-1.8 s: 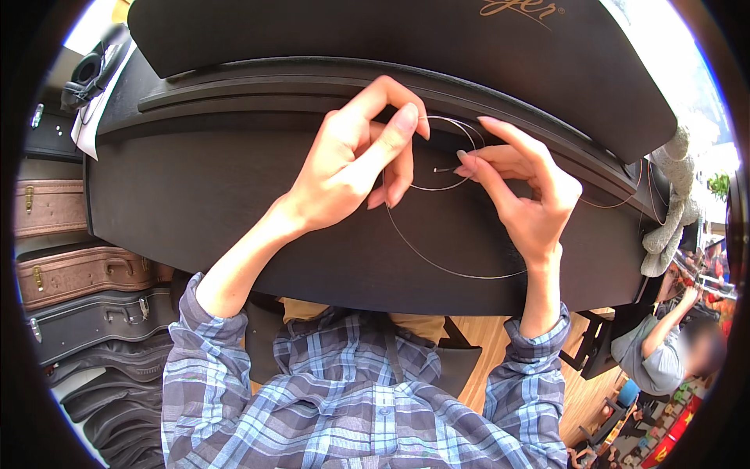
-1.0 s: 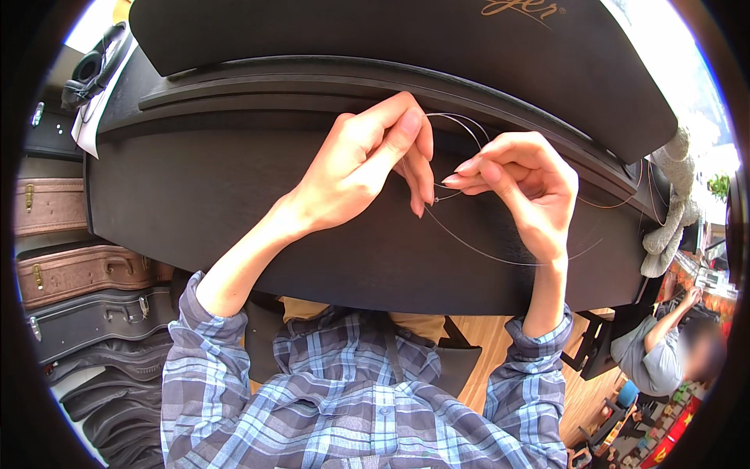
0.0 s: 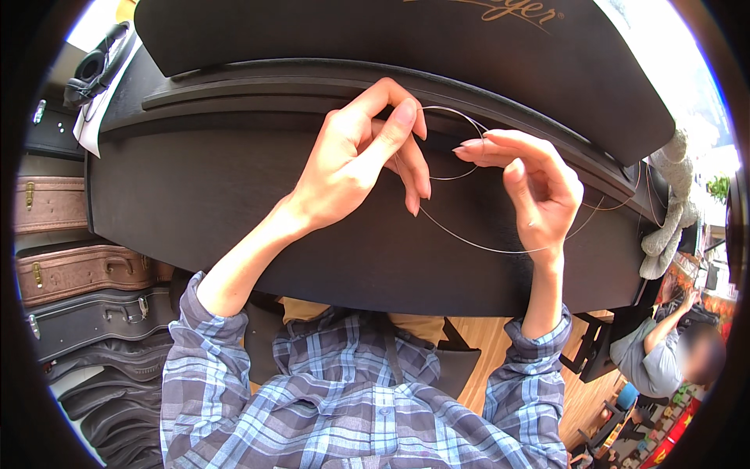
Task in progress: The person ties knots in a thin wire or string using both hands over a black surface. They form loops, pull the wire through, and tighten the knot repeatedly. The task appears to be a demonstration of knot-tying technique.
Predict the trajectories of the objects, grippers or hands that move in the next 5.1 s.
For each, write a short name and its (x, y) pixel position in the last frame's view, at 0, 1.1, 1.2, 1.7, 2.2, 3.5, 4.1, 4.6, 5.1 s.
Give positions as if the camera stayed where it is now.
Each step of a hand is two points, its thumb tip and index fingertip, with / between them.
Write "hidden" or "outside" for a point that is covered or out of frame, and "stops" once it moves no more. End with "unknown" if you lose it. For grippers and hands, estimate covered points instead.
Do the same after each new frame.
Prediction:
thin silver guitar string: (452, 178) (436, 191) (437, 200) (451, 185) (465, 175) (471, 185) (478, 203) (465, 174) (461, 168)
left hand: (411, 104)/(415, 132) (395, 97)/(401, 131) (408, 106)/(408, 140) (409, 107)/(415, 142) (427, 130)/(411, 114) (421, 120)/(423, 122) (433, 139)/(430, 137) (421, 122)/(420, 120) (410, 105)/(409, 109)
right hand: (499, 159)/(487, 128) (437, 244)/(459, 113) (437, 236)/(461, 111) (446, 207)/(454, 122) (534, 146)/(506, 110) (479, 166)/(490, 107) (504, 144)/(500, 98) (480, 166)/(493, 107) (591, 164)/(560, 118)

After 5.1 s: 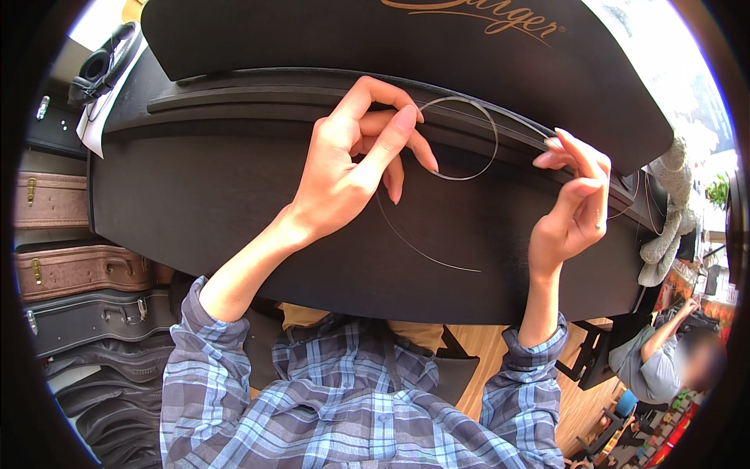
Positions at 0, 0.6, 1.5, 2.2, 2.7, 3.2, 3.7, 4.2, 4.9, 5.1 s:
thin silver guitar string: (462, 179) (484, 200) (442, 189) (409, 164) (446, 220) (420, 237) (442, 218) (465, 210) (475, 209) (480, 214)
left hand: (413, 116)/(412, 121) (426, 135)/(427, 133) (417, 126)/(415, 130) (363, 98)/(357, 99) (429, 177)/(425, 172) (409, 122)/(419, 162) (422, 133)/(427, 175) (430, 138)/(432, 152) (446, 171)/(450, 177) (443, 172)/(447, 174)
right hand: (589, 176)/(560, 130) (555, 160)/(544, 144) (508, 173)/(500, 140) (492, 181)/(497, 148) (481, 177)/(480, 162) (487, 179)/(509, 147) (454, 193)/(468, 185) (496, 164)/(509, 172) (502, 159)/(516, 166) (503, 157)/(518, 153)

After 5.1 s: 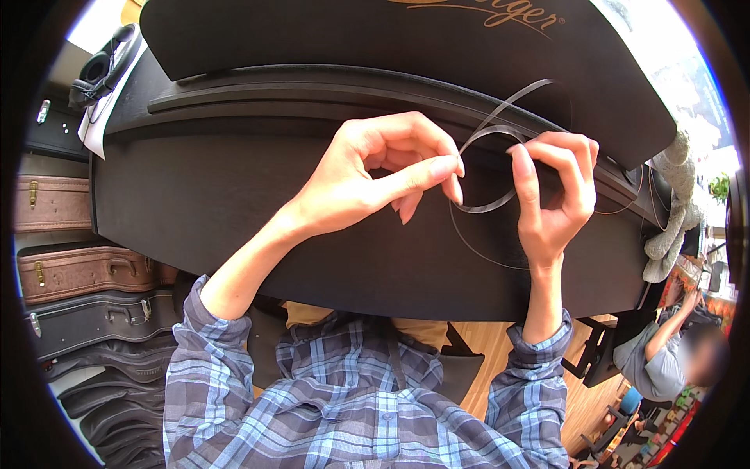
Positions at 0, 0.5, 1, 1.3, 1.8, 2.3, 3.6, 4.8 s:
thin silver guitar string: (483, 209) (479, 227) (484, 250) (464, 263) (439, 248) (459, 191) (451, 219) (459, 202)
left hand: (445, 166)/(449, 168) (452, 183)/(452, 192) (461, 199)/(459, 199) (460, 193)/(455, 192) (455, 177)/(449, 175) (434, 130)/(442, 150) (446, 151)/(440, 179) (438, 132)/(430, 166)
right hand: (506, 151)/(520, 147) (491, 162)/(498, 155) (512, 172)/(523, 152) (494, 185)/(505, 181) (463, 200)/(480, 192) (487, 167)/(498, 162) (480, 171)/(487, 159) (624, 166)/(574, 169)

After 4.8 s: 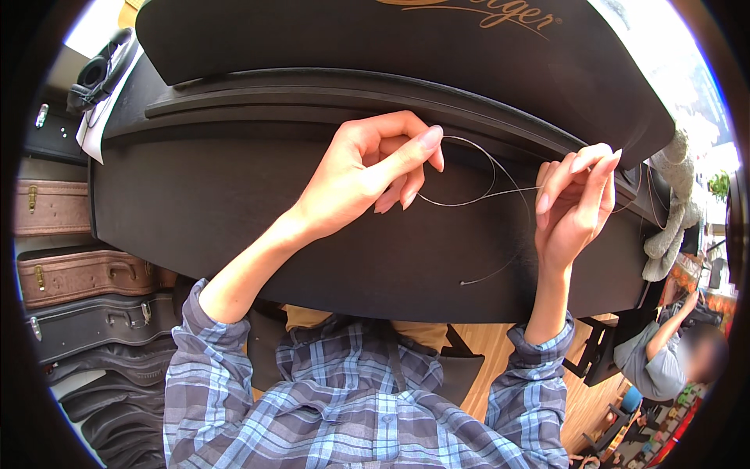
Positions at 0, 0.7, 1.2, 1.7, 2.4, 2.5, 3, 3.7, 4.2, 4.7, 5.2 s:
thin silver guitar string: (457, 204) (442, 189) (443, 204) (438, 188) (435, 203) (435, 209) (439, 247) (440, 232) (451, 241) (443, 229) (436, 220)
left hand: (435, 134)/(427, 168) (407, 109)/(424, 144) (415, 111)/(427, 145) (405, 109)/(423, 143) (432, 140)/(423, 137) (434, 140)/(423, 129) (436, 148)/(425, 134) (440, 170)/(445, 155) (436, 168)/(443, 153) (436, 165)/(440, 154) (444, 173)/(453, 156)
right hand: (623, 167)/(573, 170) (540, 143)/(526, 133) (472, 199)/(500, 140) (486, 162)/(486, 138) (481, 168)/(483, 139) (483, 168)/(481, 140) (484, 170)/(481, 152) (469, 181)/(488, 120) (487, 172)/(517, 117) (478, 166)/(485, 157) (473, 173)/(480, 163)

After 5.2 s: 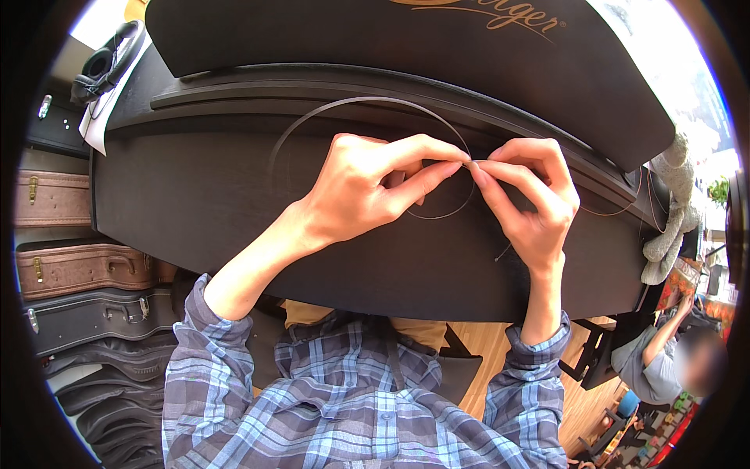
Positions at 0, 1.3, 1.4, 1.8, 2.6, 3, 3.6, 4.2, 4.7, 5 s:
thin silver guitar string: (438, 217) (436, 204) (435, 216) (443, 211) (478, 228) (470, 210) (465, 207) (476, 196) (462, 182) (486, 209)
left hand: (447, 171)/(457, 154) (449, 173)/(422, 175) (441, 146)/(420, 165) (347, 78)/(367, 123) (453, 183)/(431, 178) (443, 158)/(411, 153) (451, 178)/(401, 150) (451, 163)/(410, 157) (445, 154)/(409, 158) (451, 165)/(420, 166)
right hand: (476, 172)/(482, 162) (482, 171)/(494, 171) (484, 173)/(495, 174) (495, 168)/(507, 169) (498, 158)/(505, 148) (498, 164)/(500, 145) (494, 166)/(495, 144) (495, 163)/(523, 126) (488, 173)/(498, 139) (524, 155)/(501, 127)

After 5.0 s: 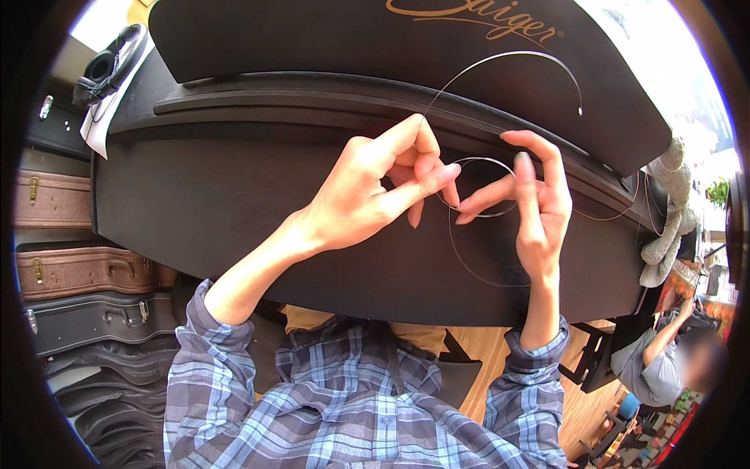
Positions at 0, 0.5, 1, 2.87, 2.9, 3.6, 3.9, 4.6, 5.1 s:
thin silver guitar string: (485, 216) (481, 253) (468, 252) (457, 213) (457, 213) (454, 237) (460, 235) (470, 211) (464, 193)
left hand: (451, 173)/(421, 174) (454, 196)/(426, 192) (448, 184)/(414, 180) (450, 165)/(425, 154) (451, 163)/(427, 151) (456, 202)/(443, 160) (452, 184)/(438, 166) (442, 172)/(437, 158) (429, 145)/(424, 147)
right hand: (523, 163)/(500, 135) (488, 174)/(488, 164) (550, 163)/(557, 150) (481, 184)/(475, 173) (482, 181)/(475, 172) (486, 188)/(470, 171) (487, 188)/(480, 160) (541, 157)/(569, 120) (535, 160)/(577, 138)

